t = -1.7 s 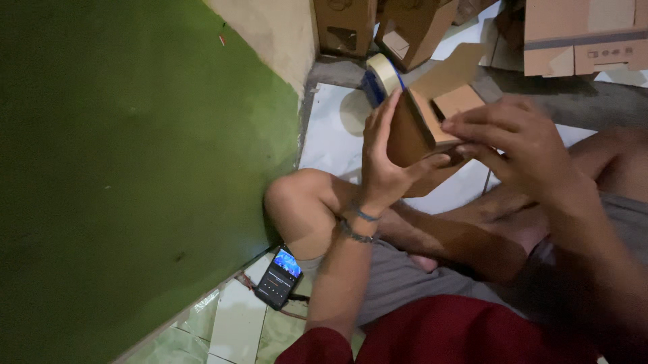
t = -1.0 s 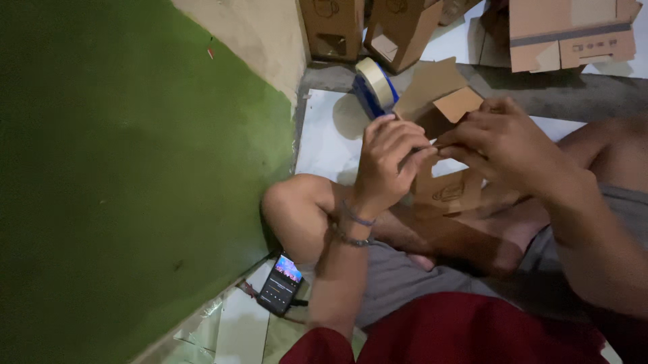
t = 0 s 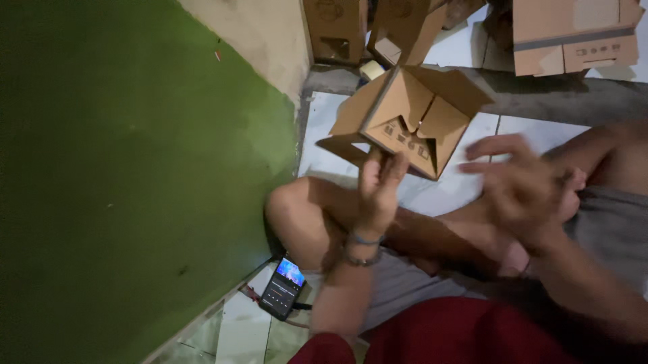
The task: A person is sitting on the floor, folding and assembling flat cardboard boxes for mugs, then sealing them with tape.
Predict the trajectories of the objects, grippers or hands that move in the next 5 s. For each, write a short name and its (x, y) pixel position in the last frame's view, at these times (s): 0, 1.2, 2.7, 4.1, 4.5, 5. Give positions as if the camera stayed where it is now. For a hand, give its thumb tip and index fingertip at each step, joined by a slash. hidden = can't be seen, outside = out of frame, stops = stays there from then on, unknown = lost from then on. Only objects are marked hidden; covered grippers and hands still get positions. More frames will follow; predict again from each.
brown cardboard mug box: (407, 119) (417, 120) (359, 118) (342, 116) (341, 119) (351, 109)
left hand: (406, 163)/(408, 142) (431, 169)/(428, 141) (369, 149)/(356, 129) (328, 136)/(321, 114) (319, 143)/(312, 119) (359, 147)/(340, 122)
right hand: (485, 176)/(464, 169) (444, 142)/(454, 86) (441, 103)/(417, 102) (422, 140)/(420, 154) (420, 140)/(418, 153) (405, 154)/(407, 160)

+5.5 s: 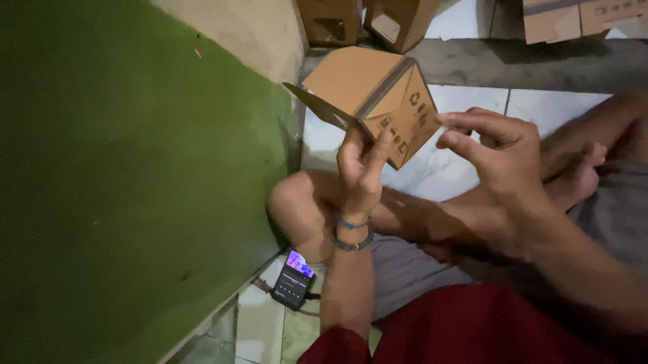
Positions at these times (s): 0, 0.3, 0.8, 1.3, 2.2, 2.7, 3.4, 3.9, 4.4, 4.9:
brown cardboard mug box: (370, 103) (377, 105) (373, 105) (370, 105) (380, 111) (403, 125) (387, 136) (377, 87) (462, 53) hidden
left hand: (387, 140)/(383, 113) (392, 137)/(391, 113) (393, 137)/(392, 121) (400, 135)/(398, 138) (372, 128)/(375, 117) (401, 145)/(402, 134) (392, 145)/(397, 136) (408, 163)/(416, 154) (374, 124)/(375, 108) (382, 128)/(386, 114)
right hand: (444, 139)/(441, 127) (430, 145)/(452, 87) (426, 131)/(439, 106) (425, 126)/(437, 112) (417, 154)/(435, 106) (424, 128)/(441, 91) (416, 144)/(423, 96) (424, 142)/(424, 68) (511, 99)/(503, 72) outside

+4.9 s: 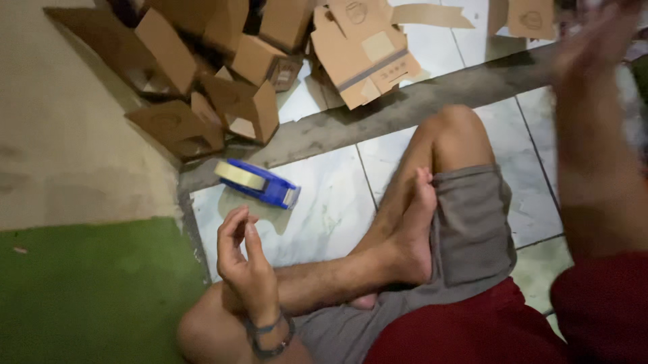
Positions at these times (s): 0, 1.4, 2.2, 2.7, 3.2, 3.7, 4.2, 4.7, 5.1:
brown cardboard mug box: (362, 51) (353, 62) (279, 225) (249, 244) (251, 225) (256, 208) (237, 241) (269, 255) (299, 252)
left hand: (248, 230)/(247, 216) (252, 221)/(256, 206) (271, 224)/(259, 205) (299, 270)/(291, 229) (280, 248)/(238, 198) (250, 229)/(234, 225) (276, 230)/(210, 201) (285, 235)/(246, 192) (249, 245)/(226, 195)
right hand: (618, 15)/outside (362, 79)/(364, 66) (349, 141)/(330, 122) (309, 220)/(299, 133) (323, 202)/(305, 159) (336, 156)/(335, 160) (311, 187)/(291, 151) (334, 156)/(321, 149) (357, 136)/(344, 137)

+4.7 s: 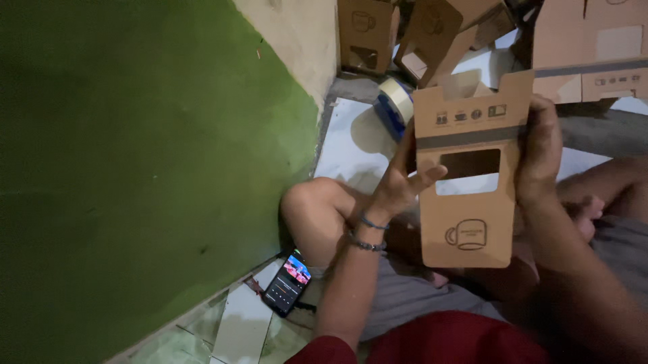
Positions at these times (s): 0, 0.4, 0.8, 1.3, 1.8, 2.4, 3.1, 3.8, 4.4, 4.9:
brown cardboard mug box: (469, 167) (477, 186) (469, 198) (471, 198) (475, 171) (462, 137) (456, 140) (532, 97) (478, 136) (472, 123)
left hand: (441, 171)/(420, 116) (419, 156)/(408, 107) (415, 160)/(431, 132) (408, 162)/(405, 184) (430, 157)/(416, 119) (453, 180)/(414, 112) (449, 175)/(414, 112) (419, 160)/(417, 139) (451, 180)/(457, 165) (472, 197)/(480, 173)
right hand: (543, 126)/(519, 115) (553, 127)/(534, 122) (520, 127)/(499, 138) (541, 120)/(494, 126) (560, 112)/(540, 124) (501, 130)/(501, 141) (477, 164)/(467, 154) (572, 121)/(576, 121) (610, 179)/(561, 145) (511, 170)/(511, 128)

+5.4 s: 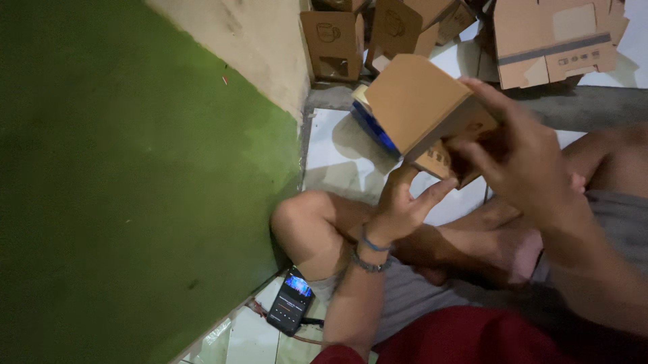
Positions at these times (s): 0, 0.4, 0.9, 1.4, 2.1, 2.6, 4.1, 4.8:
brown cardboard mug box: (433, 119) (428, 128) (425, 155) (346, 135) (338, 131) (339, 132) (375, 129) (387, 131)
left hand: (451, 188)/(449, 166) (450, 191)/(451, 177) (448, 217)/(453, 194) (362, 184)/(356, 171) (349, 169)/(330, 147) (346, 169)/(324, 140) (381, 173)/(379, 149) (411, 181)/(412, 167)
right hand: (463, 148)/(472, 88) (459, 157)/(451, 94) (466, 164)/(445, 113) (429, 120)/(420, 114) (405, 142)/(404, 147) (420, 151)/(422, 161) (456, 180)/(452, 169) (440, 156)/(454, 135)

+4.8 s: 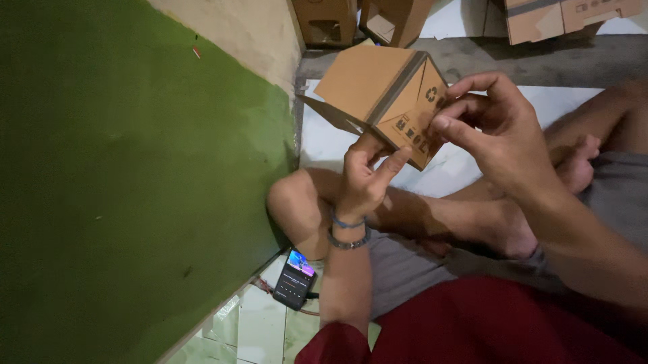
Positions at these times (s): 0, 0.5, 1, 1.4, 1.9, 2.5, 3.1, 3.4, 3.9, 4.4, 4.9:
brown cardboard mug box: (380, 101) (366, 96) (403, 115) (397, 116) (419, 81) hidden hidden hidden hidden hidden hidden
brown cardboard mug box: (567, 16) (567, 16) (567, 16) (567, 16) (567, 16) (567, 16) (567, 16) outside outside outside (484, 107)
left hand: (407, 155)/(408, 139) (385, 153)/(379, 131) (403, 161)/(403, 133) (408, 157)/(404, 129) (428, 150)/(430, 115) (401, 135)/(407, 114) (407, 125)/(416, 109) (415, 128)/(428, 112) (412, 130)/(425, 114) (388, 110)/(429, 103) (407, 132)/(406, 116)
right hand: (438, 126)/(453, 101) (420, 147)/(444, 97) (434, 128)/(448, 55) (426, 132)/(445, 67) (491, 116)/(521, 51) outside (530, 31)/outside (506, 37)/outside outside outside/(608, 0) (618, 5)/outside

